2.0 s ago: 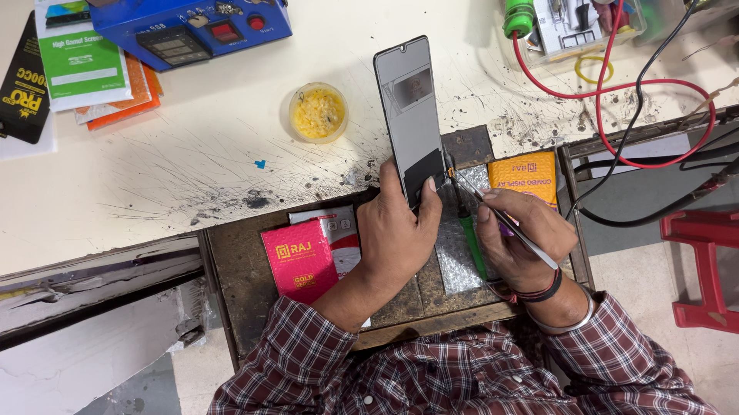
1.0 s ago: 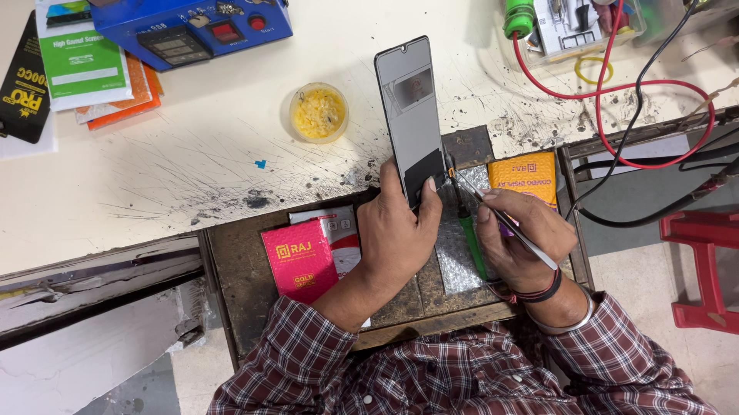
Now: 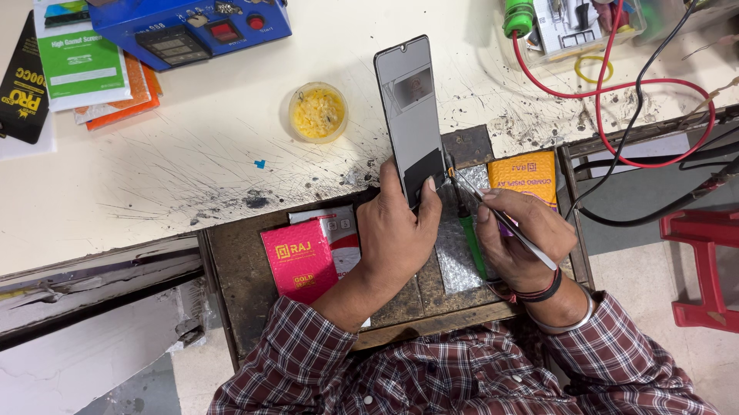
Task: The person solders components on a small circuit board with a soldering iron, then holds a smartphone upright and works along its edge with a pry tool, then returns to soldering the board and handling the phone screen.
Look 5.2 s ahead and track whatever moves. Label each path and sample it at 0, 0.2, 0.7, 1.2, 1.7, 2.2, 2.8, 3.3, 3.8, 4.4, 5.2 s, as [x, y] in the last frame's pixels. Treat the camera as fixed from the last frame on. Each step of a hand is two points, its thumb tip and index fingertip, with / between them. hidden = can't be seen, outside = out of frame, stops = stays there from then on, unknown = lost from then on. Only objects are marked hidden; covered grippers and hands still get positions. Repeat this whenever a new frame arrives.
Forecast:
metal tweezers: [506, 220] [506, 220] [505, 220] [505, 220] [505, 219] [505, 219] [525, 213] [506, 216] stops
right hand: [482, 202]/[492, 197] [482, 202]/[492, 196] [482, 202]/[492, 196] [482, 202]/[491, 197] [482, 201]/[491, 196] [481, 202]/[491, 196] [499, 192]/[509, 188] [484, 200]/[494, 194] stops

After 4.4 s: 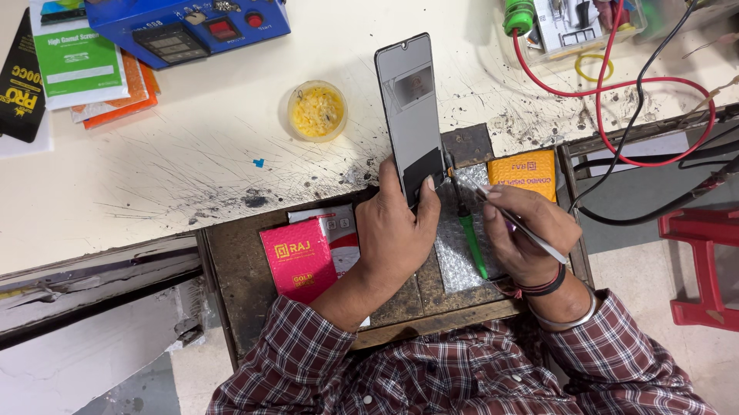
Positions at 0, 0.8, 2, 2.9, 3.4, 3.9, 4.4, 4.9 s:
metal tweezers: [510, 218] [508, 215] [517, 201] [509, 207] stops
right hand: [488, 200]/[499, 194] [485, 198]/[495, 192] [495, 187]/[500, 179] [485, 192]/[491, 185] stops

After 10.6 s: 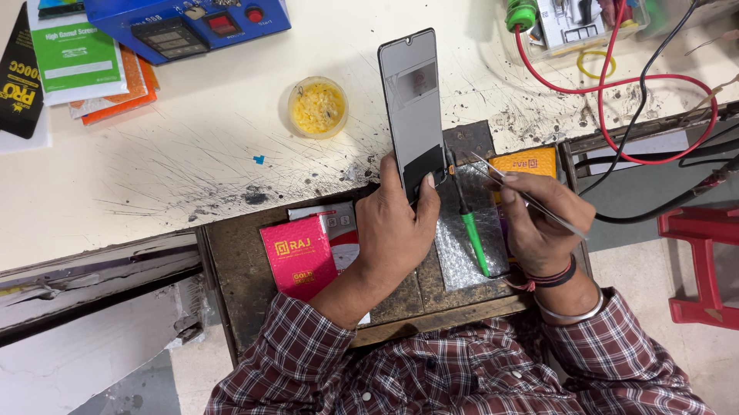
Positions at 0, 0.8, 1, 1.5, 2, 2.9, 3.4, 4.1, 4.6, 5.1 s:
metal tweezers: [530, 198] [516, 206] [516, 202] [512, 205] [530, 193] [512, 204] [510, 204] [523, 193] [509, 204] [513, 204]
right hand: [504, 186]/[505, 180] [495, 190]/[498, 184] [496, 188]/[499, 182] [490, 191]/[494, 184] [505, 182]/[509, 175] [489, 191]/[491, 185] [490, 192]/[492, 186] [500, 182]/[505, 175] [486, 191]/[489, 184] [492, 190]/[495, 184]

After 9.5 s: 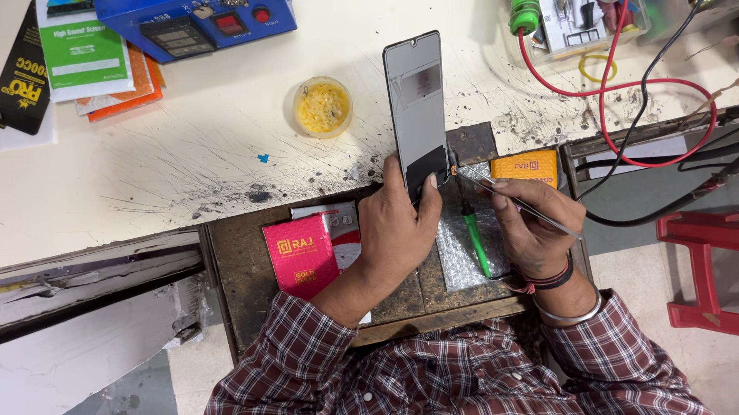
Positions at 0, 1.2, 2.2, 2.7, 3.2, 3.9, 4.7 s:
smartphone display panel: [418, 118] [416, 118] [416, 119] [409, 119] [363, 111] [337, 137] [338, 129]
metal tweezers: [520, 204] [517, 201] [520, 203] [566, 185] [509, 119] stops
green-handled soldering iron: [470, 220] [470, 220] [470, 220] [470, 220] [470, 220] [472, 218] [516, 226]
left hand: [432, 179]/[410, 153] [431, 180]/[407, 154] [431, 181]/[407, 153] [426, 178]/[399, 153] [392, 173]/[379, 162] [359, 190]/[352, 181] [354, 186]/[334, 151]
right hand: [497, 190]/[499, 184] [496, 189]/[498, 183] [500, 187]/[503, 181] [547, 177]/[568, 158] [504, 128]/[510, 112] [475, 254]/[454, 223] [512, 242]/[518, 221]

